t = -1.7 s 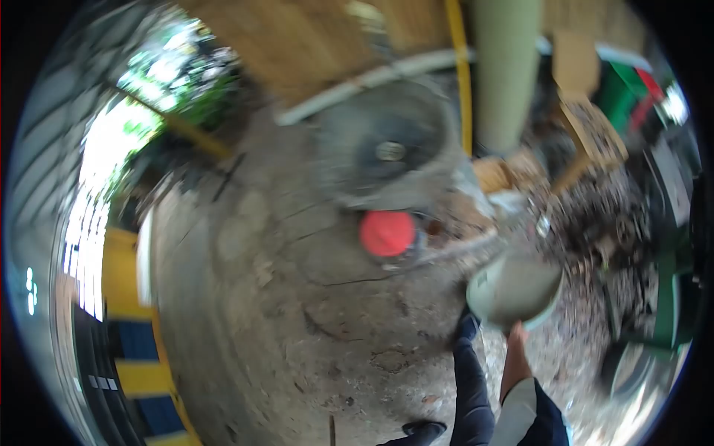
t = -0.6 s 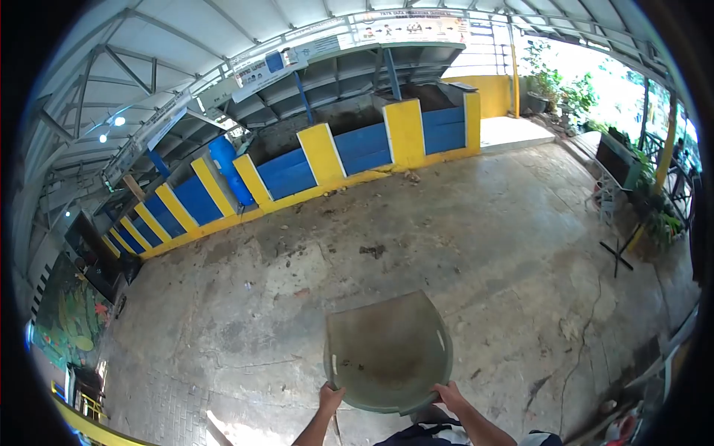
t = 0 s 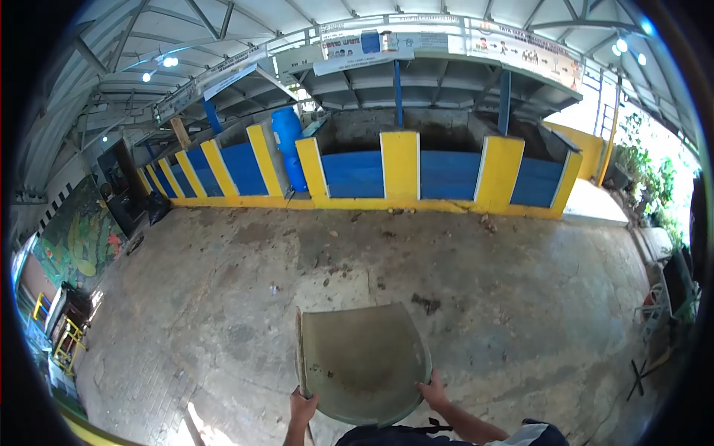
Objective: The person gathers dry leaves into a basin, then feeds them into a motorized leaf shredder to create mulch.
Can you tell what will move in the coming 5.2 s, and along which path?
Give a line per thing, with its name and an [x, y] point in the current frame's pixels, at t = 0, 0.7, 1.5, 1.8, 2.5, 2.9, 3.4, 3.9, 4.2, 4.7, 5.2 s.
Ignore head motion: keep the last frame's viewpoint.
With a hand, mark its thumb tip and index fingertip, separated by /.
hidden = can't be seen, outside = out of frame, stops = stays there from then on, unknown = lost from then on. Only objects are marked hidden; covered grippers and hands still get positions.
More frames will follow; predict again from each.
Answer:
pale green cut plastic basin: [364, 363] [362, 223] [312, 171] [324, 157] [337, 139] [342, 136] [347, 139] [344, 155] [343, 169] stops
long wooden stick: [300, 362] [331, 216] [290, 173] [309, 154] [322, 138] [333, 136] [331, 139] [332, 150] [331, 160] stops
left hand: [315, 392]/[310, 386] [328, 230]/[326, 231] [289, 179]/[285, 180] [304, 159]/[301, 159] [319, 142]/[318, 142] [328, 138]/[326, 138] [333, 140]/[331, 142] [332, 152]/[329, 153] [332, 161]/[329, 162] stops
right hand: [417, 383]/[425, 370] [398, 239]/[400, 242] [334, 175]/[335, 178] [344, 166]/[344, 169] [351, 144]/[353, 148] [356, 139]/[357, 143] [362, 141]/[361, 143] [355, 160]/[355, 160] [355, 177]/[355, 180] stops

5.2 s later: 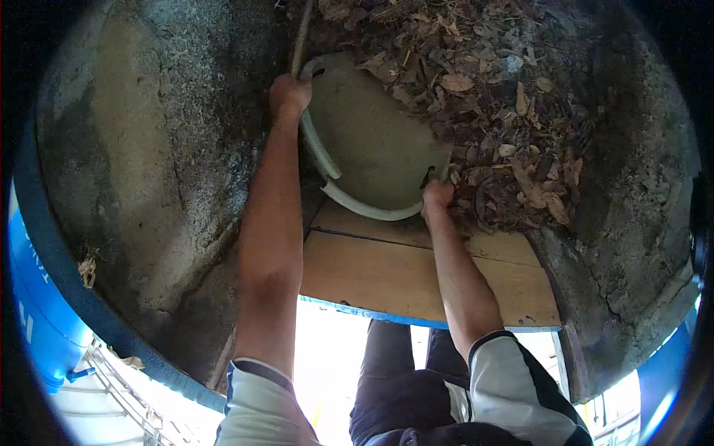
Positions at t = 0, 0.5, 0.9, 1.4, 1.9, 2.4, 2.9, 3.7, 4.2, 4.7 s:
pale green cut plastic basin: [370, 139] [364, 133] [364, 131] [370, 117] [360, 120] [355, 123] stops
long wooden stick: [296, 71] [293, 81] [286, 86] [288, 90] [273, 109] [329, 46] [604, 143] [672, 186] [631, 133] [580, 116]
left hand: [309, 74]/[294, 82] [307, 84]/[294, 94] [308, 87]/[289, 91] [314, 77]/[299, 86] [292, 65]/[275, 79] outside [598, 172]/[570, 168] [651, 146]/[661, 146] [617, 107]/[609, 93] [554, 89]/[547, 79]
right hand: [430, 175]/[433, 178] [419, 170]/[424, 175] [418, 165]/[424, 165] [436, 142]/[443, 147] [426, 148]/[432, 153] [444, 148]/[453, 152] [663, 178]/[636, 131] [686, 263]/[683, 252] [670, 180]/[656, 182] [637, 159]/[619, 168]

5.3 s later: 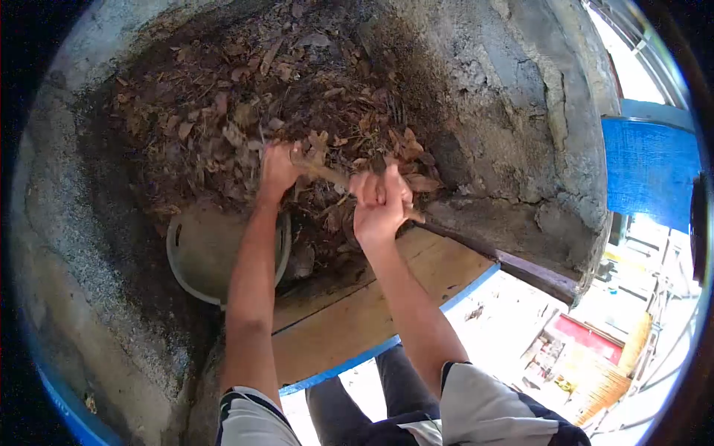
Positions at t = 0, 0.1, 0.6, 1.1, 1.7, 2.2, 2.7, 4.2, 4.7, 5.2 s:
long wooden stick: [326, 173] [320, 185] [354, 99] [381, 118] [381, 131] [388, 139] hidden [374, 125] [351, 176] [348, 219]
heap of dry brown leaves: [234, 151] [231, 157] [272, 149] [272, 149] [272, 149] [272, 149] [272, 149] [259, 145] [235, 171] [242, 174]
left hand: [303, 147]/[292, 157] [294, 150]/[286, 155] [258, 157]/[263, 140] [265, 192]/[262, 174] [249, 149]/[245, 157] unknown
right hand: [395, 167]/[384, 198] [383, 178]/[372, 209] [384, 62]/[370, 89] [411, 96]/[402, 117] [411, 119]/[395, 126] [417, 134]/[406, 151] unknown

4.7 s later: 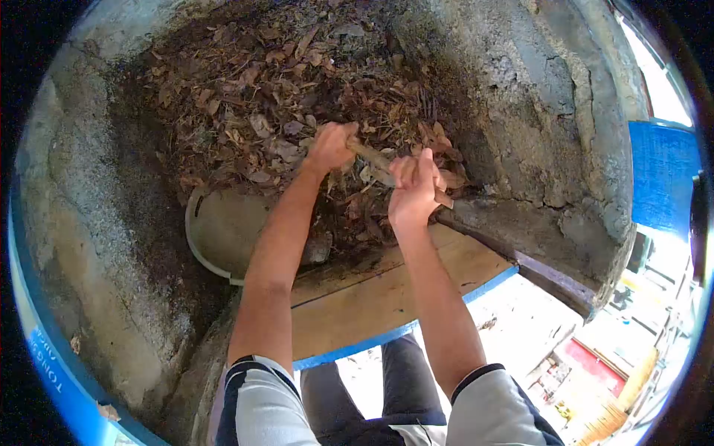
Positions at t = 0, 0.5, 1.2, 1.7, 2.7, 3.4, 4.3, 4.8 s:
long wooden stick: [374, 157] [365, 195] [365, 246] [426, 237] [427, 105] [357, 181] [363, 172] [347, 230]
heap of dry brown leaves: [262, 145] [268, 147] [261, 177] [285, 180] [289, 170] [261, 183] [256, 178] [246, 206]
left hand: [352, 146]/[353, 137] [340, 170]/[336, 168] [329, 224]/[325, 221] [371, 230]/[367, 227] [394, 99]/[384, 97] [335, 159]/[327, 161] [335, 148]/[318, 165] [321, 189]/[308, 203]
right hand: [434, 152]/[419, 183] [434, 202]/[419, 238] [431, 250]/[422, 281] [520, 201]/[510, 243] [478, 98]/[469, 117] [411, 175]/[400, 208] [417, 163]/[411, 195] [404, 243]/[397, 272]

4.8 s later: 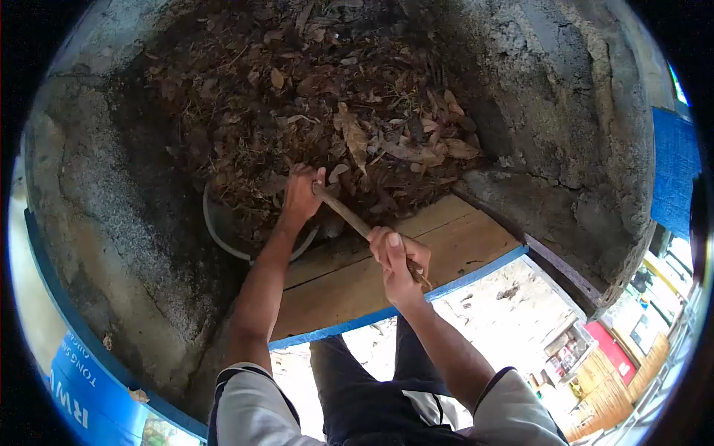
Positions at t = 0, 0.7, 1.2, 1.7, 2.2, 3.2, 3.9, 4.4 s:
long wooden stick: [346, 213] [375, 216] [474, 163] [459, 186] [425, 203] [391, 248] [413, 239] [464, 127]
heap of dry brown leaves: [254, 190] [263, 177] [280, 187] [280, 187] [275, 193] [288, 194] [312, 199] [331, 183]
left hand: [324, 169]/[314, 183] [341, 162]/[324, 174] [452, 144]/[446, 143] [426, 159]/[424, 150] [408, 167]/[397, 171] [357, 198]/[348, 208] [371, 189]/[361, 193] [425, 110]/[420, 108]
right hand: [393, 234]/[389, 261] [459, 250]/[440, 276] [541, 163]/[526, 191] [525, 200]/[508, 230] [495, 237]/[476, 261] [455, 273]/[438, 294] [499, 256]/[481, 284] [536, 135]/[522, 160]

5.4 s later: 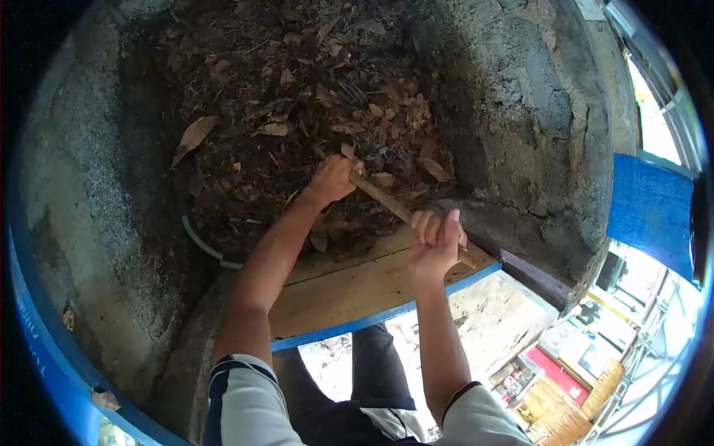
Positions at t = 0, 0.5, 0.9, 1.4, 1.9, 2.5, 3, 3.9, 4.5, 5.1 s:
pale green cut plastic basin: [229, 230] [229, 230] [229, 230] [229, 230] [235, 232] [236, 229] [241, 223] [253, 221] stops
long wooden stick: [385, 198] [349, 203] [352, 227] [357, 204] [350, 195] [342, 234] [350, 207] [412, 194] [327, 145] [315, 178]
heap of dry brown leaves: [240, 198] [236, 195] [248, 199] [228, 204] [228, 204] [228, 204] [248, 198] [260, 201] [261, 200] [255, 205]
left hand: [353, 178]/[342, 180] [323, 183]/[319, 181] [320, 206]/[316, 200] [273, 202]/[265, 188] [204, 239]/[209, 238] [206, 239]/[214, 233] [211, 248]/[218, 243] [233, 255]/[235, 251] [233, 255]/[237, 249] [229, 249]/[237, 246]
right hand: [460, 213]/[444, 242] [411, 198]/[404, 232] [420, 229]/[412, 259] [409, 188]/[400, 221] [382, 194]/[380, 186] [341, 251]/[344, 225] [344, 214]/[350, 209] [396, 199]/[393, 185] [323, 152]/[326, 140] [314, 183]/[316, 175]

